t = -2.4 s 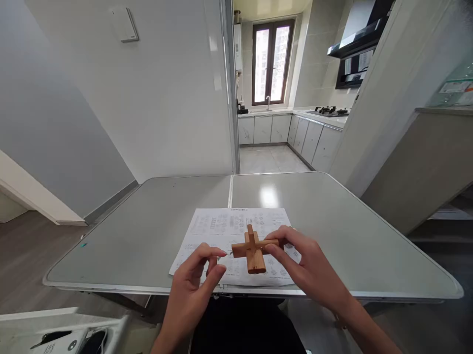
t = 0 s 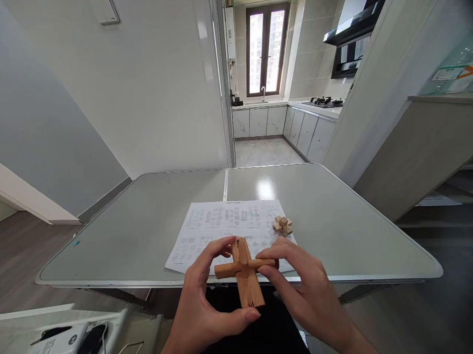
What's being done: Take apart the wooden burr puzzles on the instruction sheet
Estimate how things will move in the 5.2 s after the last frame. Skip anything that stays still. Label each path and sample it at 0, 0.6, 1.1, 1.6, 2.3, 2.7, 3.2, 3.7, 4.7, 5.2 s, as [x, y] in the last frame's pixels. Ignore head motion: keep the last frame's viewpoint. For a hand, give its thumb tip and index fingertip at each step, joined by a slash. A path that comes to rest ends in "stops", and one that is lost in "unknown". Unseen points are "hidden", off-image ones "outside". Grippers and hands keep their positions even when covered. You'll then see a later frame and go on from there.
notched brown wooden puzzle piece: [243, 259] [254, 280] [247, 273] [232, 265] [198, 237] [192, 233] stops
notched brown wooden puzzle piece: [248, 279] [248, 278] [245, 258] [250, 258] [247, 245] [248, 244] [248, 246] [246, 244] [226, 250] [195, 246]
slotted brown wooden puzzle piece: [247, 266] [249, 282] [246, 268] [253, 265] [248, 248] [249, 247] [249, 249] [246, 258] [295, 247] [252, 243]
left hand: [256, 308]/[233, 241] [260, 316]/[237, 245] [259, 297]/[240, 241] [241, 282]/[228, 238] [207, 246]/[194, 225] [200, 239]/[188, 223] [253, 273]/[245, 225] [253, 265]/[246, 227] [225, 252]/[222, 267] [200, 251]/[200, 252]
right hand: [265, 265]/[259, 267] [269, 282]/[266, 282] [268, 268]/[259, 271] [271, 265]/[262, 267] [258, 251]/[257, 255] [256, 249]/[257, 252] [257, 251]/[257, 253] [255, 261]/[257, 263] [291, 253]/[283, 252] [256, 245]/[259, 250]

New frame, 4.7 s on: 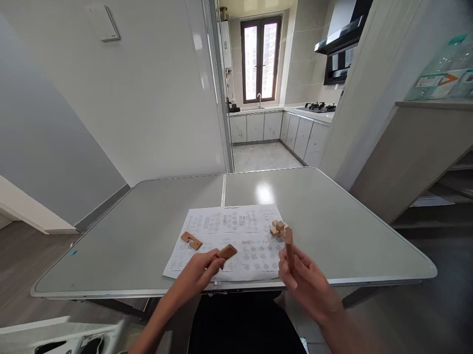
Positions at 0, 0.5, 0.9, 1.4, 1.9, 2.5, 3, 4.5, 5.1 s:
notched brown wooden puzzle piece: [191, 240] [191, 240] [191, 240] [191, 240] [194, 235] stops
notched brown wooden puzzle piece: [224, 256] [193, 253] [177, 257] [187, 250] [188, 242] stops
slotted brown wooden puzzle piece: [290, 251] [250, 248] [232, 239] [205, 238] [206, 234] [200, 226] stops
pale wooden block burr puzzle: [279, 230] [279, 230] [279, 230] [279, 230] [279, 230] [278, 230] [279, 232] [269, 293] [268, 292]
left hand: [223, 258]/[221, 273] [198, 257]/[199, 259] [180, 255]/[173, 253] [198, 258]/[182, 243] [205, 247]/[196, 232] [207, 230]/[199, 219] [224, 240]/[234, 250] [238, 278]/[238, 309] [238, 279]/[236, 293]
right hand: [286, 257]/[279, 256] [253, 250]/[256, 255] [237, 241]/[239, 244] [213, 247]/[211, 235] [263, 240]/[259, 238] [280, 236]/[286, 225] [283, 233]/[283, 236] [287, 298]/[282, 293] [286, 295]/[279, 288]

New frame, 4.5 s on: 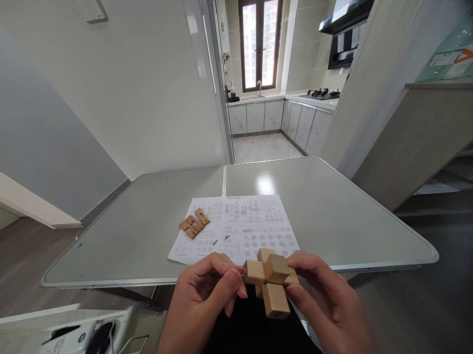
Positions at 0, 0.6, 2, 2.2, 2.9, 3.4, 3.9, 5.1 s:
pale wooden block burr puzzle: [270, 280] [269, 279] [248, 273] [249, 271] [256, 269] [244, 239] [239, 232] [240, 229]
left hand: [238, 266]/[239, 296] [238, 267]/[236, 281] [262, 296]/[244, 249] [263, 293]/[244, 250] [266, 296]/[253, 248] [253, 251]/[247, 229] [247, 240]/[248, 235] [247, 238]/[247, 235]
right hand: [288, 285]/[283, 280] [287, 282]/[280, 276] [260, 280]/[248, 277] [261, 280]/[252, 274] [262, 273]/[261, 272] [252, 245]/[253, 234] [245, 242]/[243, 228] [250, 236]/[246, 226]

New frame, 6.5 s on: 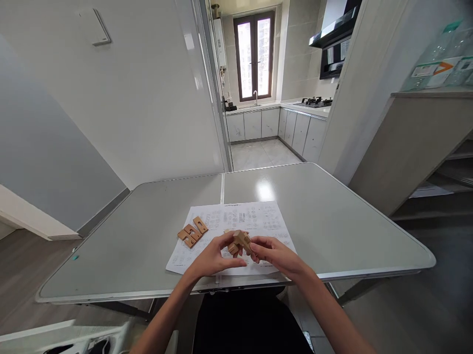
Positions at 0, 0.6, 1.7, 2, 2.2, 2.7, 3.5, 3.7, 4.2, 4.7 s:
pale wooden block burr puzzle: [240, 244] [232, 235] [231, 239] [192, 250] [175, 252] [179, 243] stops
left hand: [249, 263]/[248, 238] [226, 232]/[226, 226] [240, 247]/[235, 231] [204, 249]/[193, 238] [186, 251]/[174, 246] [188, 242]/[176, 237] [175, 242]/[169, 240] stops
right hand: [251, 243]/[246, 250] [253, 238]/[251, 245] [247, 242]/[244, 241] [247, 244]/[243, 243] [247, 244]/[243, 243] [247, 243]/[242, 244] [259, 244]/[256, 247] stops

